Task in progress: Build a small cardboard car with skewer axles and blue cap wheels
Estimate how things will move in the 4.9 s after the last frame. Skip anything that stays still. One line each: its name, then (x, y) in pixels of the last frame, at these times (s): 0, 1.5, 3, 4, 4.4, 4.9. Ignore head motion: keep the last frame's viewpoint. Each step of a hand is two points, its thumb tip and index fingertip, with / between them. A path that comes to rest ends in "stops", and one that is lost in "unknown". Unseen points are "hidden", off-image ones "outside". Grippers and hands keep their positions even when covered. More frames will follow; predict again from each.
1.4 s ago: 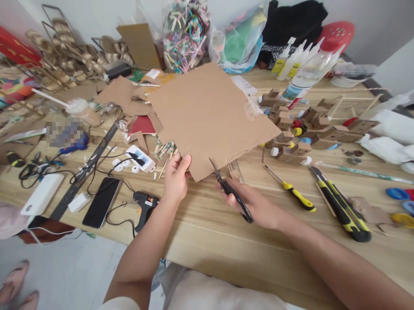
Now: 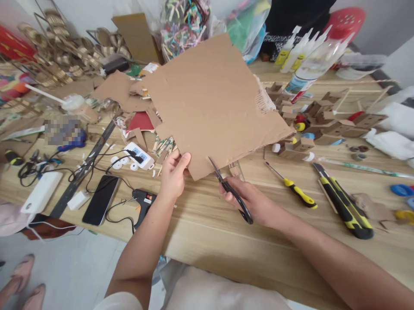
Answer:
large cardboard sheet: (213, 105) (217, 105) (209, 105) (207, 113) (210, 110) (206, 124)
black scissors: (230, 191) (229, 192) (230, 193) (225, 198) (225, 197) (243, 205)
left hand: (193, 151)/(189, 154) (199, 156)/(193, 162) (204, 159)/(205, 160) (205, 160)/(196, 175) (202, 158)/(198, 166) (190, 149)/(183, 153)
right hand: (215, 191)/(224, 198) (214, 183)/(233, 198) (214, 186)/(237, 201) (217, 194)/(239, 210) (213, 192)/(239, 211) (217, 195)/(242, 206)

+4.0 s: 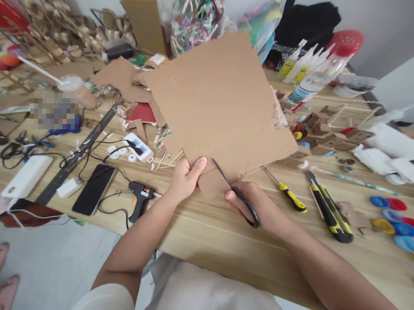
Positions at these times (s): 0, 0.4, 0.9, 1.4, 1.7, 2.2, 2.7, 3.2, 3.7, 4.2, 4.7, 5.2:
large cardboard sheet: (217, 110) (220, 107) (216, 121) (179, 105) (167, 99) (146, 110) (148, 111) (149, 116) (151, 114) (152, 116) (149, 122) (155, 116)
black scissors: (237, 193) (234, 191) (247, 199) (243, 199) (233, 204) (210, 189) (203, 186) (202, 184) (207, 182) stops
left hand: (209, 157)/(197, 171) (207, 155)/(200, 163) (197, 144)/(187, 148) (173, 137)/(173, 147) (172, 154)/(179, 163) (174, 157)/(176, 155) (176, 152)/(173, 152) (176, 150)/(172, 147) (182, 152)/(187, 167) (182, 154)/(182, 157) (180, 154)/(180, 157) (169, 151)/(170, 148)
right hand: (222, 191)/(238, 208) (217, 189)/(238, 209) (221, 192)/(241, 205) (234, 199)/(233, 204) (217, 201)/(226, 208) (197, 186)/(196, 192) (194, 181)/(196, 189) (196, 183)/(193, 191) (199, 177)/(195, 190) (200, 179)/(196, 190) (190, 176)/(198, 191) (202, 181)/(199, 195)

